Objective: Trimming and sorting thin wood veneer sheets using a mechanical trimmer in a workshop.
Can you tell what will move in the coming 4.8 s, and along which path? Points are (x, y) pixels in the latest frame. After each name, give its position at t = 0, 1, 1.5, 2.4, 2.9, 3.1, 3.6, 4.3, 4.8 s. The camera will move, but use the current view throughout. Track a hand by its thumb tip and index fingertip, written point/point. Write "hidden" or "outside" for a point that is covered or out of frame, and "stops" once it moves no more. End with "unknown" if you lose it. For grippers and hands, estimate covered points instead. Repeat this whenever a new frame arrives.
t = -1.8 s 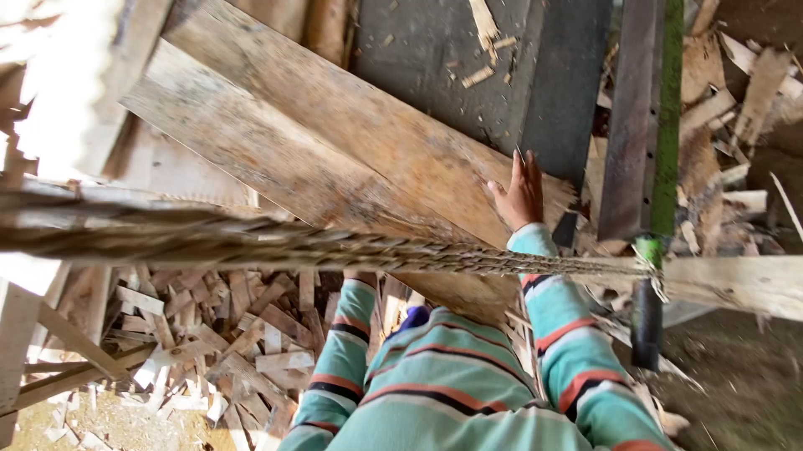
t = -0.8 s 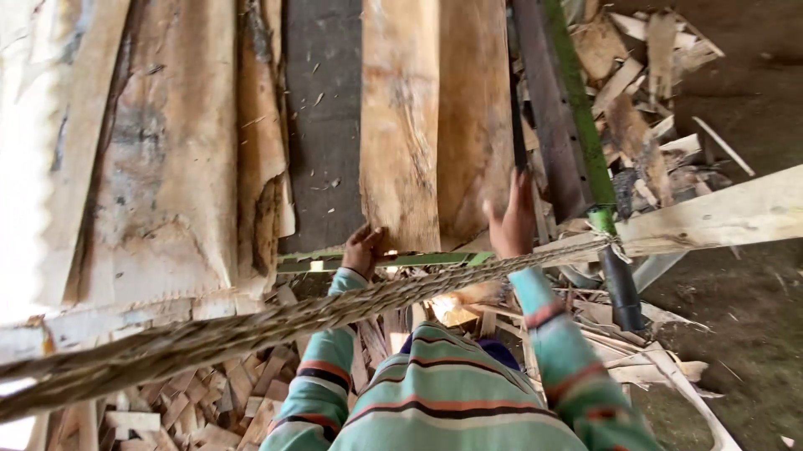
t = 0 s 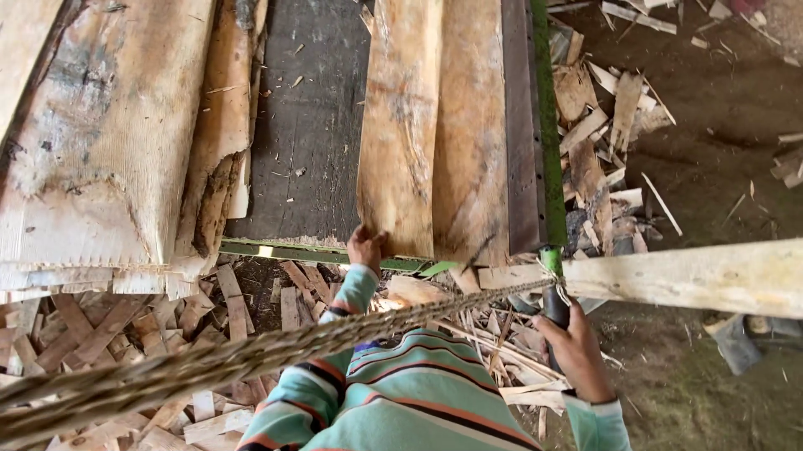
creased tan veneer sheet: (435, 119) (435, 125) (429, 139) (411, 169) (402, 158) (419, 135) (145, 169) hidden hidden
green trimmer blade arm with black handle: (532, 132) (534, 154) (518, 167) (545, 200) stops
left hand: (382, 230)/(369, 223) (384, 202)/(370, 194) (379, 215)/(367, 208) (346, 275)/(351, 275) (334, 248)/(340, 243) (358, 239)/(354, 226) (171, 331)/(161, 319) (78, 323)/(76, 325) (163, 264)/(171, 260)
right hand: (537, 316)/(546, 307) (537, 324)/(554, 303) (492, 331)/(501, 318) (461, 289)/(491, 263) (469, 304)/(469, 289) (450, 298)/(454, 281) (328, 293)/(313, 279) (190, 333)/(199, 311) (286, 335)/(294, 320)

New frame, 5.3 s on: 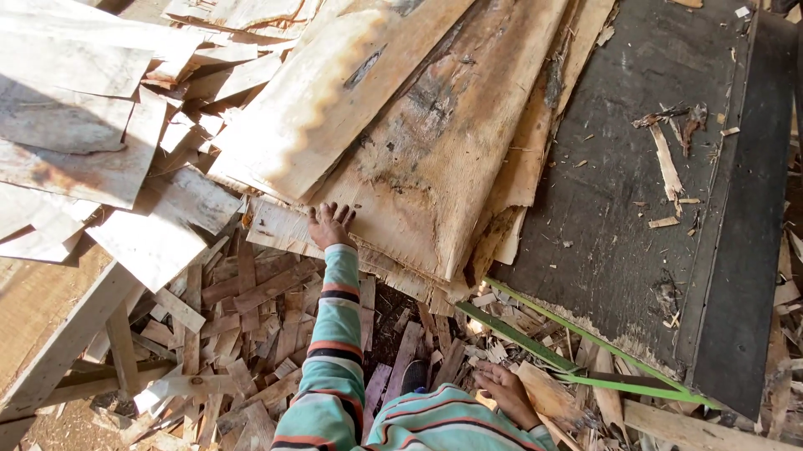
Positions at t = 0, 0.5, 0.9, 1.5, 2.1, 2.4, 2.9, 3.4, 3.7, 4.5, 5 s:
wide veneer sheet with dark knots: (345, 81) (284, 102) (293, 88) (414, 134) (394, 179) (399, 174) (407, 198) (411, 201) (412, 195) (413, 189) (371, 185)
left hand: (324, 204)/(311, 205) (308, 167)/(310, 173) (312, 166)/(315, 169) (477, 352)/(477, 345) (358, 343)/(364, 317) (345, 340)/(361, 329) (412, 362)/(426, 363) (441, 383)/(440, 372) (467, 317)/(446, 289) (472, 303)/(477, 287) (466, 302)/(475, 291)
right hand: (479, 373)/(479, 364) (449, 339)/(447, 328) (435, 306)/(433, 292) (492, 265)/(487, 254) (327, 334)/(335, 294) (443, 353)/(473, 302) (487, 334)/(534, 311) (537, 341)/(557, 331) (539, 344)/(568, 330) (520, 282)/(531, 266) (457, 273)/(463, 264)

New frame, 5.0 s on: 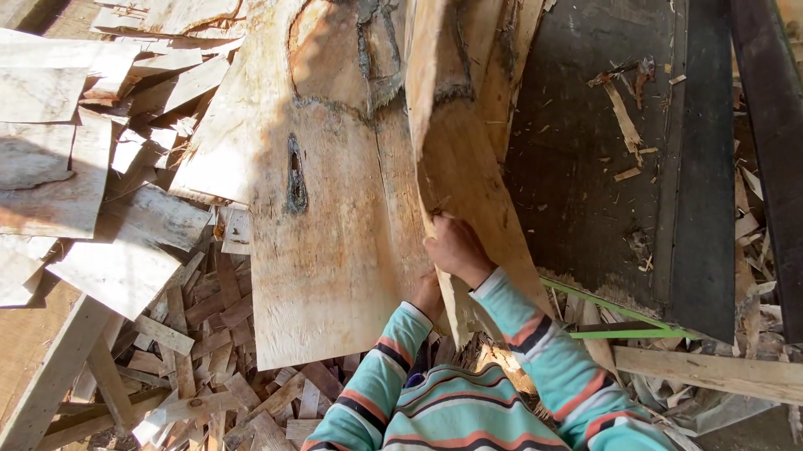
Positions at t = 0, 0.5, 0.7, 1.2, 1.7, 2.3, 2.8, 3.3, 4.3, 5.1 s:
wide veneer sheet with dark knots: (339, 169) (347, 183) (392, 155) stops
long ragged veneer strip: (458, 150) (433, 142) (507, 145) (613, 211) (632, 203) (645, 205) (655, 221) (696, 244) (723, 273) (720, 292)
short veneer piece with rounded end: hidden hidden hidden (545, 222) (537, 229) (527, 253) (548, 265) (594, 293) (643, 364) (616, 353)
curved dark bark strip: hidden hidden hidden (587, 161) (596, 154) hidden hidden hidden hidden (527, 67)
left hand: (446, 267)/(454, 257) (442, 242)/(439, 225) (440, 207)/(434, 195) (490, 173)/(472, 160) (611, 187)/(571, 154) (552, 183)/(544, 183) (509, 218)/(464, 211) (539, 286)/(526, 258) (620, 163)/(625, 172) (477, 44)/(469, 34)
right hand: (432, 238)/(437, 229) (480, 233)/(490, 240) (549, 251)/(543, 241) (624, 280)/(617, 271) (630, 277)/(644, 264) (651, 276)/(670, 257) (663, 295)/(690, 282) (714, 318)/(741, 305) (746, 412)/(761, 396) (728, 398)/(741, 386)

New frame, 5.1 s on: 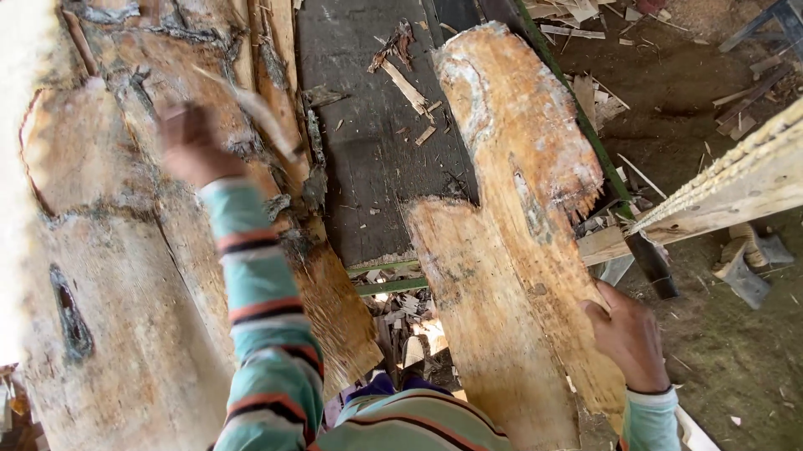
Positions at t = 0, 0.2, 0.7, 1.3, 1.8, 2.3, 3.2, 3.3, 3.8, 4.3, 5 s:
green trimmer blade arm with black handle: (590, 144) (590, 144) (590, 144) (590, 144) (590, 144) (590, 144) (590, 144) (590, 144) (590, 144) (590, 144) (646, 67)
long ragged veneer strip: (540, 213) (528, 217) (488, 209) (414, 171) (436, 192) (427, 184) (382, 183) (378, 202) (446, 183) (499, 157) (488, 131)
short veneer piece with rounded end: (483, 319) (472, 317) (490, 271) (505, 233) (519, 246) (508, 238) (497, 180) (464, 170) (253, 140) stops
curved dark bark strip: (251, 110) (187, 212) (192, 216) stops
left hand: (178, 117)/(167, 108) (162, 231)/(156, 215) (453, 251)/(488, 248) (425, 280)/(443, 268) (443, 287)/(442, 275) (419, 288)/(423, 278) (412, 296)/(405, 291) (420, 298)/(412, 291) (491, 293)/(476, 279) (531, 278)/(521, 269) (515, 237)/(507, 228)
right hand: (583, 304)/(590, 286) (575, 287)/(587, 267) (530, 341)/(533, 306) (489, 367)/(488, 314) (583, 314)/(575, 302) (578, 304)/(572, 291) (567, 288)/(566, 278) (540, 259)/(531, 248) (501, 253)/(512, 228) (546, 241)/(547, 231) (656, 242)/(657, 235)

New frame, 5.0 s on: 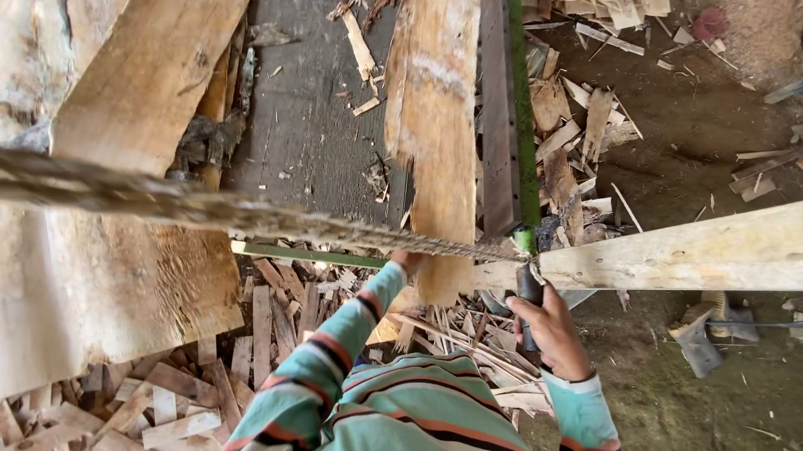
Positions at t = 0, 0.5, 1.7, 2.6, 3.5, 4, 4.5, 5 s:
green trimmer blade arm with black handle: (509, 119) (509, 119) (498, 118) (510, 142) (490, 154) (498, 147) (500, 141) (492, 149)
long ragged veneer strip: (437, 132) (442, 113) (397, 100) (419, 147) (428, 150) (413, 146) (388, 158) (318, 179)
left hand: (434, 247)/(432, 235) (446, 209)/(436, 199) (399, 211)/(393, 201) (387, 218)/(377, 191) (405, 205)/(391, 171) (385, 190)/(386, 173) (343, 226)/(343, 216) (311, 231)/(334, 238)
right hand: (510, 299)/(520, 292) (516, 296)/(524, 283) (491, 307)/(508, 301) (507, 306)/(527, 287) (485, 308)/(508, 287) (492, 303)/(508, 296) (492, 306)/(509, 301) (487, 302)/(502, 298)

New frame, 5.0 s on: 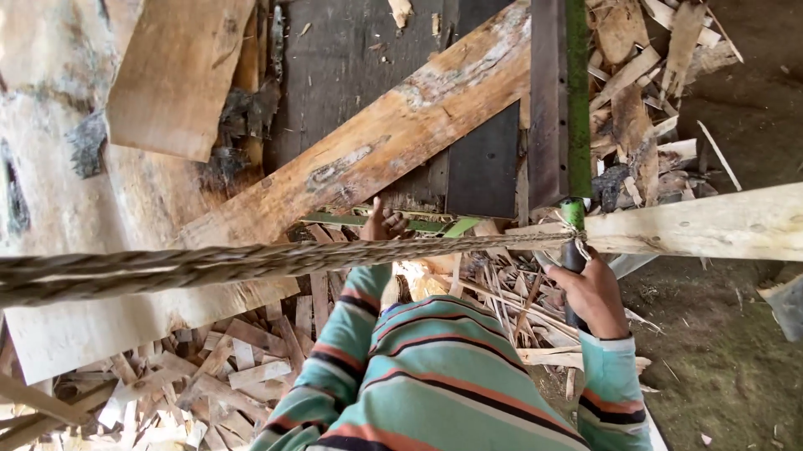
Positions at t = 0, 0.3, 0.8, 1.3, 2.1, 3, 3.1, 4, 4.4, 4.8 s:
green trimmer blade arm with black handle: (560, 106) (558, 101) (562, 105) (545, 117) (538, 117) (585, 102) (585, 102) (566, 95) (571, 101) (546, 122)
long ragged veneer strip: (370, 144) (374, 147) (336, 142) (281, 127) (289, 124) (386, 108) (436, 110) (494, 89) stops
left hand: (365, 197)/(386, 204) (352, 196)/(355, 202) (310, 160)/(303, 179) (257, 139)/(248, 141) (247, 141)/(239, 146) (323, 82)/(281, 42) (366, 130)/(325, 94) (468, 194)/(454, 190) (468, 186)/(454, 184) (470, 185)/(459, 182)
right hand: (547, 268)/(563, 265) (551, 268)/(566, 265) (550, 273)/(564, 271) (541, 273)/(560, 264) (521, 270)/(544, 262) (470, 268)/(473, 265) (478, 266)/(485, 258) (555, 266)/(574, 252) (566, 265)/(585, 251) (520, 261)/(539, 252)

